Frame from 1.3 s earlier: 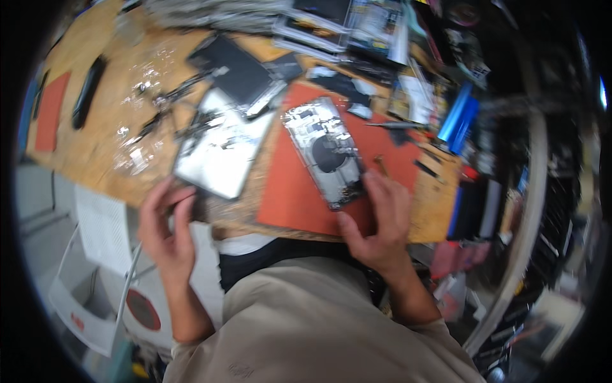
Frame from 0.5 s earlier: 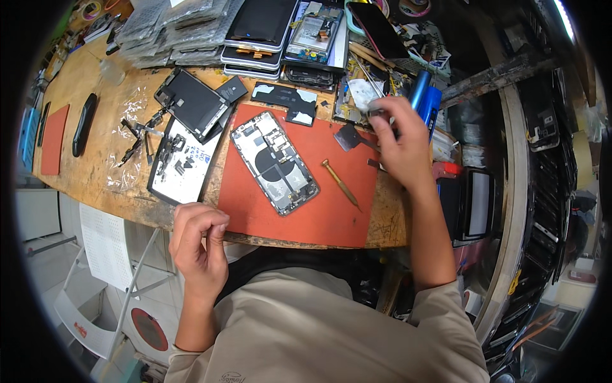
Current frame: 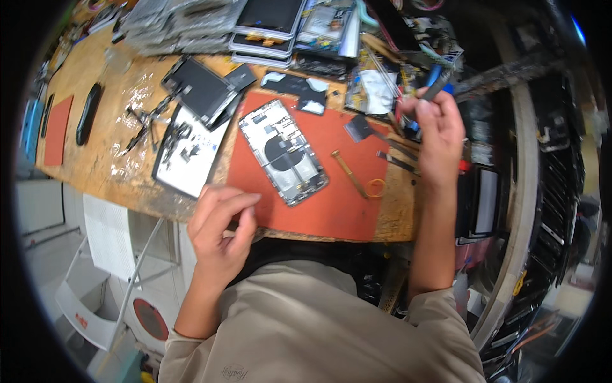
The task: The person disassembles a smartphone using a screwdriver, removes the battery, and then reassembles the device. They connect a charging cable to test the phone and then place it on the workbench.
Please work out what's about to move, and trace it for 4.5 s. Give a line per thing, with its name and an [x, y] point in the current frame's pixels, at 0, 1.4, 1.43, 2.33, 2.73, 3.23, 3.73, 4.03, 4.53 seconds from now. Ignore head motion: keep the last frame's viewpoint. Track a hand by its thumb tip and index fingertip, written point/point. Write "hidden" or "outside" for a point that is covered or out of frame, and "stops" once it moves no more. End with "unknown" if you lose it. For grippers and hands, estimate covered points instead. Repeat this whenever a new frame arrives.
grey screwdriver with green cap: [432, 91] [334, 212] [335, 212] [333, 195] [324, 193] [328, 195] [386, 171] [380, 176] [376, 182]
left hand: [247, 209]/[252, 197] [297, 214]/[301, 175] [297, 214]/[299, 176] [297, 211]/[298, 198] [297, 209]/[298, 199] [307, 209]/[305, 199] [179, 187]/[174, 183] [192, 183]/[188, 177] [189, 174]/[185, 171]
right hand: [420, 100]/[414, 89] [327, 214]/[330, 201] [328, 212]/[331, 199] [328, 197]/[325, 180] [327, 200]/[314, 181] [340, 199]/[321, 172] [400, 164]/[399, 140] [393, 164]/[391, 144] [382, 176]/[384, 155]

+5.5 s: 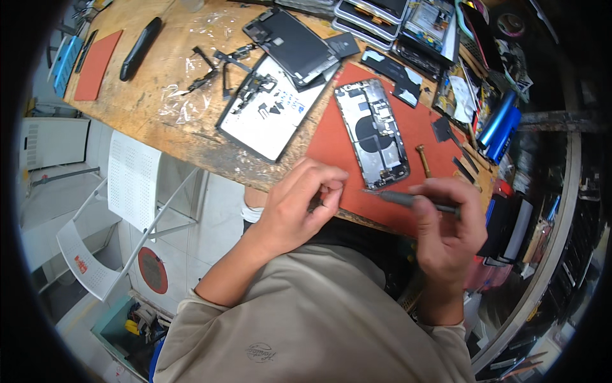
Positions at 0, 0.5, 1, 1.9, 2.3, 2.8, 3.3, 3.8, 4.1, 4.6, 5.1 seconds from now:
grey screwdriver with green cap: [411, 200] [395, 197] [392, 200] [404, 201] [402, 201] [400, 201] [411, 194] [418, 195] [426, 187] [416, 189] [413, 189]
left hand: [333, 190]/[341, 172] [333, 194]/[342, 158] [341, 201]/[346, 150] [344, 196]/[356, 156] [345, 197]/[355, 153] [346, 200]/[355, 153] [346, 189]/[360, 159] [351, 188]/[363, 175] [351, 184]/[364, 170] [353, 184]/[364, 159] [355, 186]/[368, 158]
right hand: [418, 197]/[430, 184] [394, 194]/[404, 178] [390, 196]/[403, 181] [404, 194]/[417, 177] [401, 195]/[413, 179] [399, 194]/[412, 180] [412, 187]/[427, 169] [418, 183]/[435, 168] [432, 173]/[443, 165] [417, 183]/[430, 169] [413, 184]/[427, 170]

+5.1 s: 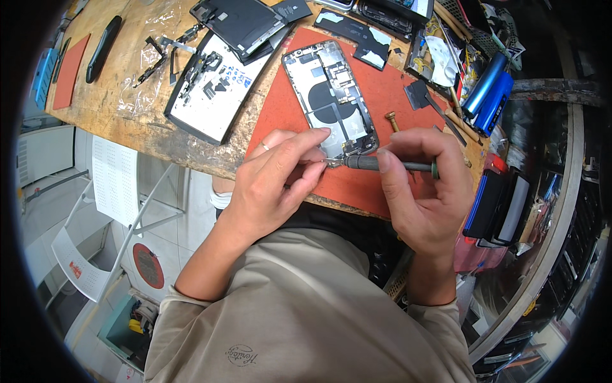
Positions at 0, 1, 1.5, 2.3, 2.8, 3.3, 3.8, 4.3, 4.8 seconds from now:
grey screwdriver with green cap: [380, 164] [382, 166] [373, 166] [343, 161] [345, 159] [343, 159] [342, 159] [377, 151] [484, 157]
left hand: [317, 164]/[326, 130] [323, 174]/[329, 157] [323, 176]/[329, 160] [328, 171]/[331, 155] [329, 171]/[333, 155] [327, 170]/[331, 155] [328, 169]/[330, 153] [331, 169]/[334, 148] [318, 174]/[322, 160]
right hand: [381, 158]/[395, 140] [381, 158]/[386, 146] [371, 161]/[369, 144] [368, 175]/[337, 149] [368, 177]/[346, 147] [367, 190]/[339, 158] [364, 169]/[337, 134] [391, 149]/[379, 107] [497, 154]/[511, 133]

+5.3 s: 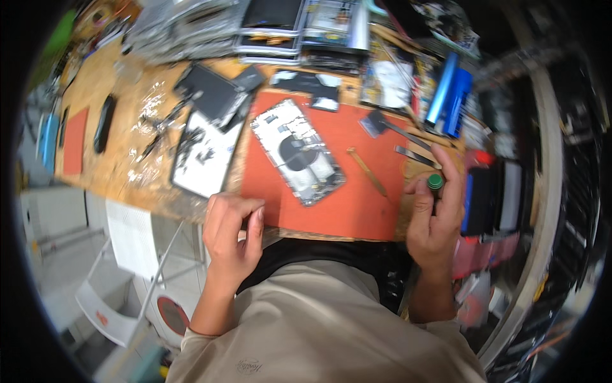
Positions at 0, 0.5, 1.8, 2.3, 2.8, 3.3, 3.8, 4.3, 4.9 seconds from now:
grey screwdriver with green cap: [433, 185] [406, 176] [388, 170] [361, 187] [357, 189] [352, 194] [348, 196] [353, 192] [360, 188]
left hand: [260, 211]/[260, 205] [176, 190]/[172, 186] [273, 195]/[266, 193] [309, 199]/[308, 159] [311, 198]/[309, 158] [311, 200]/[315, 160] [309, 200]/[314, 162] [309, 202]/[314, 160] [317, 206]/[316, 158]
right hand: [407, 185]/[417, 163] [396, 167]/[395, 156] [393, 167]/[399, 161] [363, 179]/[371, 162] [355, 182]/[363, 163] [348, 188]/[357, 169] [346, 189]/[353, 171] unknown

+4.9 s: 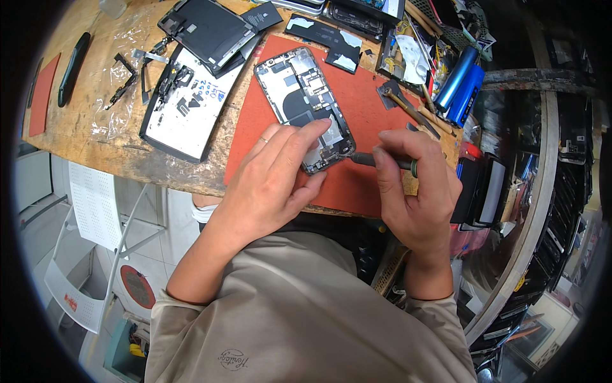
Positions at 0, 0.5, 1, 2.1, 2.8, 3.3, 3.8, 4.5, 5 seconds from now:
open smartphone chassis: [305, 108] [304, 106] [304, 106] [304, 106] [304, 106] [304, 116] [314, 147] stops
grey screwdriver with green cap: [379, 161] [371, 160] [359, 156] [441, 104] [413, 111] stops
black L-shaped battery: [259, 19] [259, 19] [259, 19] [259, 19] [259, 19] [259, 19] [259, 19] [256, 22] [267, 39]
black phone display panel: [207, 32] [207, 32] [207, 32] [207, 32] [207, 32] [207, 32] [207, 32] [207, 32] [182, 18]
left hand: [315, 175]/[328, 120] [317, 176]/[326, 150] [308, 178]/[325, 151] [276, 181]/[282, 168] [282, 179]/[288, 161] [142, 102]/[139, 93] [112, 113]/[111, 110] [202, 101]/[195, 83] [193, 51]/[201, 34]
right hand: [377, 152]/[386, 137] [369, 164]/[373, 138] [363, 161]/[362, 123] [440, 97]/[445, 65] [369, 152]/[374, 119] [314, 172]/[347, 114] [343, 171]/[361, 123] [293, 39]/[279, 20] [311, 56]/[299, 23]

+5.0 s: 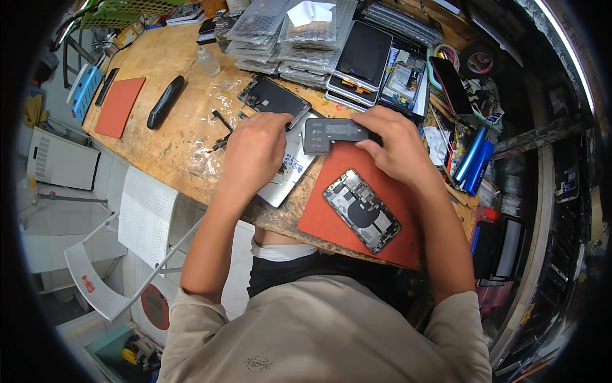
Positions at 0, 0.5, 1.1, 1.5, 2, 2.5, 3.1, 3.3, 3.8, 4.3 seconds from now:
black L-shaped battery: [337, 132] [358, 161] [370, 210] [358, 203] [351, 221] [359, 221] [362, 216] [367, 219] [370, 222] [362, 217]
left hand: [283, 129]/[289, 118] [355, 164]/[351, 144] [366, 202]/[360, 199] [341, 183]/[336, 158] [332, 204]/[329, 188] [336, 204]/[333, 188] [335, 206]/[338, 197] [349, 213]/[355, 203] [353, 215]/[363, 207] [341, 214]/[348, 204]
right hand: [364, 145]/[357, 120] [384, 168]/[379, 154] [393, 200]/[390, 188] [415, 197]/[419, 167] [409, 228]/[410, 222] [365, 260]/[377, 239] [362, 253]/[372, 237] [362, 253]/[371, 237] [365, 253]/[372, 241] [377, 229]/[371, 209]

